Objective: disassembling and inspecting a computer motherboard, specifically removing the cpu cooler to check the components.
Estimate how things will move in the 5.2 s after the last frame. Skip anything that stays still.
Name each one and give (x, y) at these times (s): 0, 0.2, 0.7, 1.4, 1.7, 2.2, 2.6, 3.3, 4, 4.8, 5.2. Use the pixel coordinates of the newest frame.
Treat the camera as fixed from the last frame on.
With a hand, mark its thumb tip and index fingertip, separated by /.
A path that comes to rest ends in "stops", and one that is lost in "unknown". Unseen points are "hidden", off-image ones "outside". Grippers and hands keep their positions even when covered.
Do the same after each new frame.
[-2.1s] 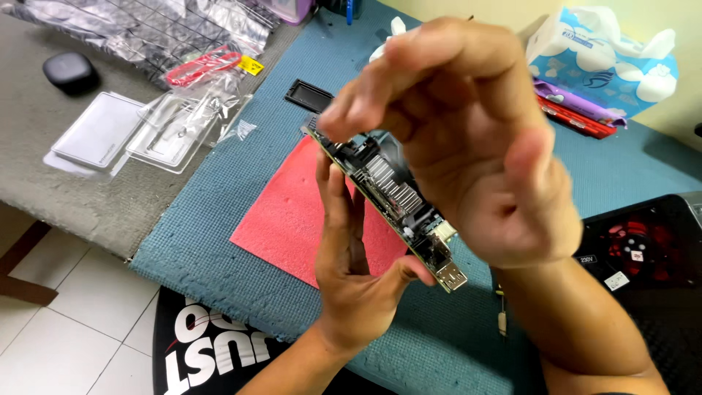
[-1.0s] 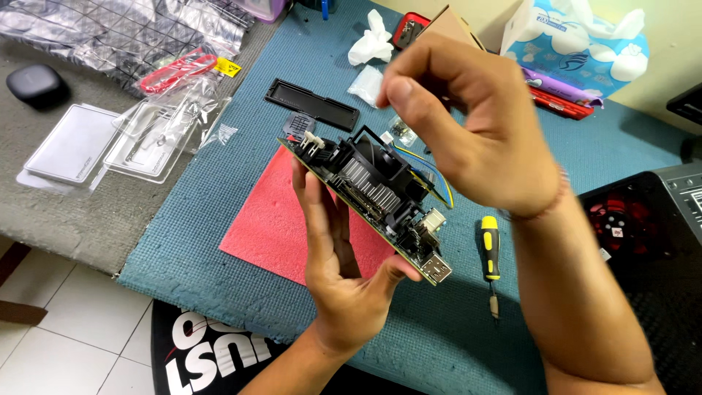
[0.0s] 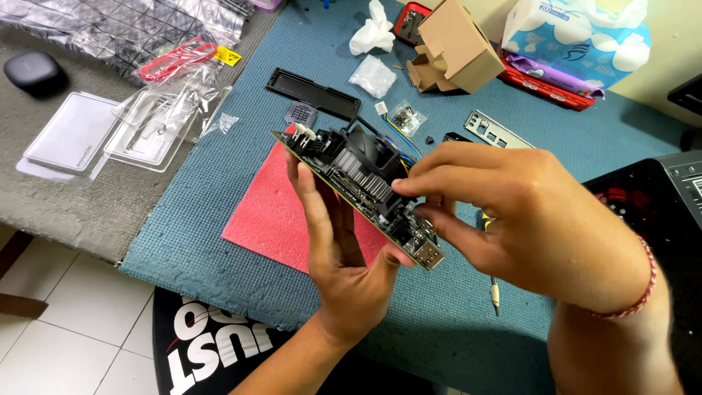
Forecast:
right hand: (423, 215)/(398, 190) (416, 207)/(392, 185) (411, 209)/(405, 193) (408, 194)/(400, 190) (402, 201)/(394, 189) (416, 183)/(411, 168) (400, 190)/(428, 229) (416, 208)/(424, 214) (432, 208)/(411, 194) (457, 192)/(410, 192) (426, 195)/(412, 188)

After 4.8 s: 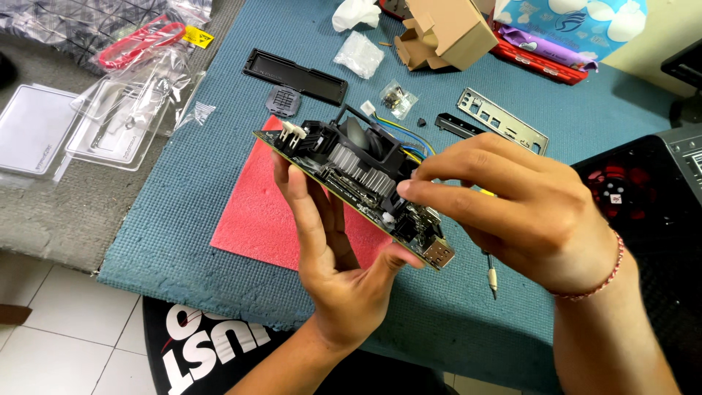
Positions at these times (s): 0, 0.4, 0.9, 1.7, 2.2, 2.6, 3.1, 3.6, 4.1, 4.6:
black motherboard with CPU cooler: (356, 188) (356, 186) (358, 185) (358, 184) (359, 183) (358, 183) (358, 184) (357, 183) (353, 187) (343, 203)
left hand: (411, 254)/(290, 177) (409, 253)/(288, 176) (413, 255)/(291, 175) (412, 256)/(290, 175) (415, 256)/(291, 175) (411, 256)/(290, 175) (413, 255)/(290, 175) (411, 249)/(288, 173) (407, 257)/(283, 176) (383, 270)/(279, 205)
right hand: (464, 188)/(410, 189) (429, 192)/(413, 184) (418, 192)/(410, 179) (404, 187)/(411, 185) (434, 179)/(412, 176) (437, 172)/(410, 173) (431, 177)/(407, 175) (423, 175)/(406, 172) (412, 203)/(411, 183) (387, 238)/(399, 232)

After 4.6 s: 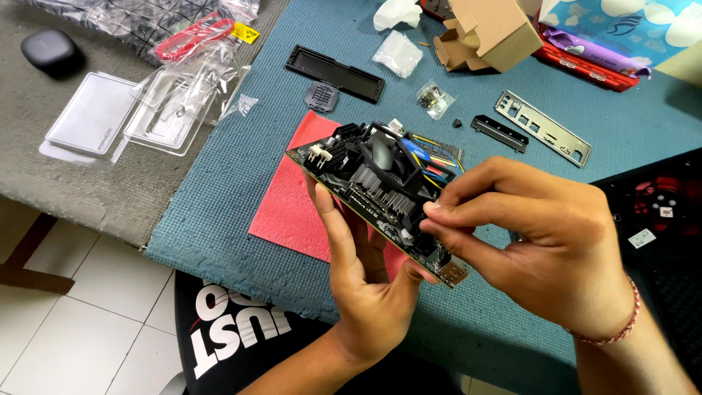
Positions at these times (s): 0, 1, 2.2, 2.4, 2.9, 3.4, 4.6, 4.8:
left hand: (419, 263)/(319, 193) (420, 256)/(313, 185) (406, 248)/(305, 200) (407, 250)/(305, 200) (409, 254)/(311, 209) (408, 262)/(302, 199) (405, 256)/(297, 202) (401, 254)/(297, 201)
right hand: (426, 231)/(439, 226) (579, 205)/(576, 215) (478, 209)/(497, 212) (478, 206)/(497, 212) (476, 203)/(493, 214) (515, 231)/(528, 238) (413, 246)/(431, 240) (413, 246)/(431, 243)

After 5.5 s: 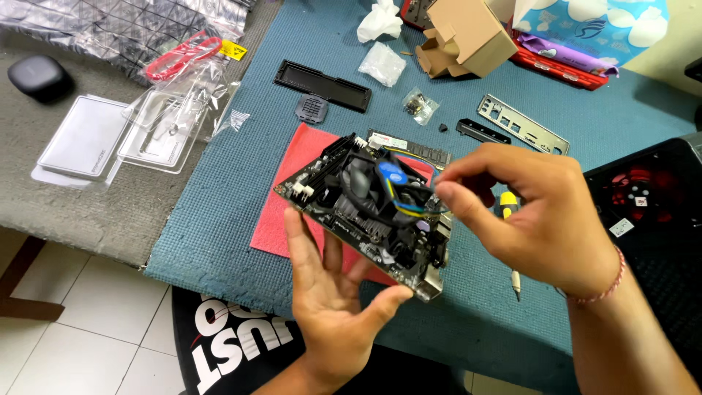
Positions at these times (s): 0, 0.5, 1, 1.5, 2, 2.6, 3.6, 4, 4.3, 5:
black motherboard with CPU cooler: (367, 214) (356, 219) (355, 223) (363, 219) (354, 219) (367, 207) (414, 147) (440, 154) (452, 158) (469, 156)
left hand: (401, 289)/(288, 214) (347, 324)/(269, 221) (346, 268)/(320, 196) (393, 231)/(410, 171) (407, 174)/(413, 164) (374, 206)/(439, 139) (451, 59)/(439, 48) (474, 71)/(458, 60) (484, 91)/(462, 73) (507, 170)/(494, 59)
right hand: (438, 189)/(441, 192) (397, 223)/(390, 180) (387, 233)/(370, 166) (421, 182)/(426, 171) (446, 218)/(446, 200) (445, 191)/(454, 160) (477, 182)/(443, 144) (490, 175)/(481, 176) (468, 209)/(479, 164) (468, 202)/(487, 150)

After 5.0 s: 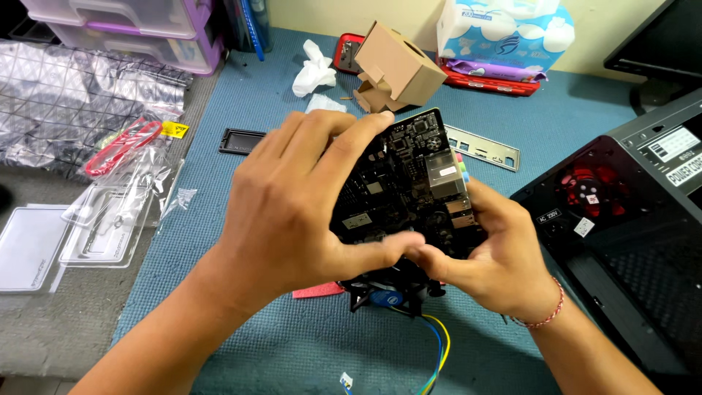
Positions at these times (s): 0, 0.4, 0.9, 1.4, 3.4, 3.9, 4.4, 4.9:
black motherboard with CPU cooler: (395, 208) (394, 208) (398, 209) (397, 211) (411, 332) (460, 181) (402, 253) (362, 255)
red foam pad: (362, 235) (362, 235) (362, 235) (362, 235) (362, 235) (362, 235) (346, 284) (343, 282)
left hand: (423, 225)/(381, 123) (405, 253)/(391, 118) (408, 256)/(394, 120) (409, 257)/(395, 121) unknown
right hand: (411, 250)/(421, 192) (406, 246)/(423, 211) (405, 245)/(422, 212) (404, 249)/(425, 216) outside (512, 257)/(555, 253) (478, 237)/(460, 261) (400, 235)/(398, 211)

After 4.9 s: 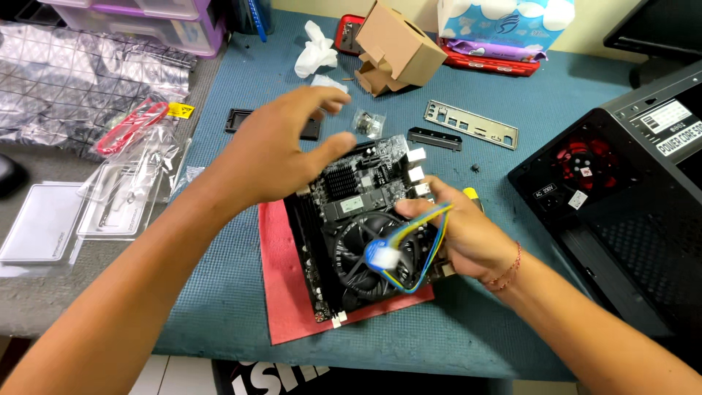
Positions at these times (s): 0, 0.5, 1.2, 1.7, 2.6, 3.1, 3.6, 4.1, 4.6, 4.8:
black motherboard with CPU cooler: (364, 228) (361, 231) (362, 226) (326, 231) (259, 251) (269, 238) (274, 232) (291, 226) (326, 223) (334, 223)
left hand: (347, 138)/(342, 100) (377, 170)/(374, 139) (364, 187)/(376, 127) (283, 233)/(336, 124) (227, 252)/(225, 237) (233, 242)/(234, 226) (245, 238)/(245, 228) (255, 232)/(261, 231) (302, 223)/(304, 214) (305, 222)/(304, 204)
right hand: (401, 208)/(398, 186) (414, 209)/(397, 187) (439, 223)/(415, 188) (364, 279)/(356, 192) (291, 251)/(257, 231) (300, 217)/(278, 221) (326, 205)/(283, 219) (349, 190)/(304, 211) (408, 210)/(362, 214) (403, 238)/(374, 217)

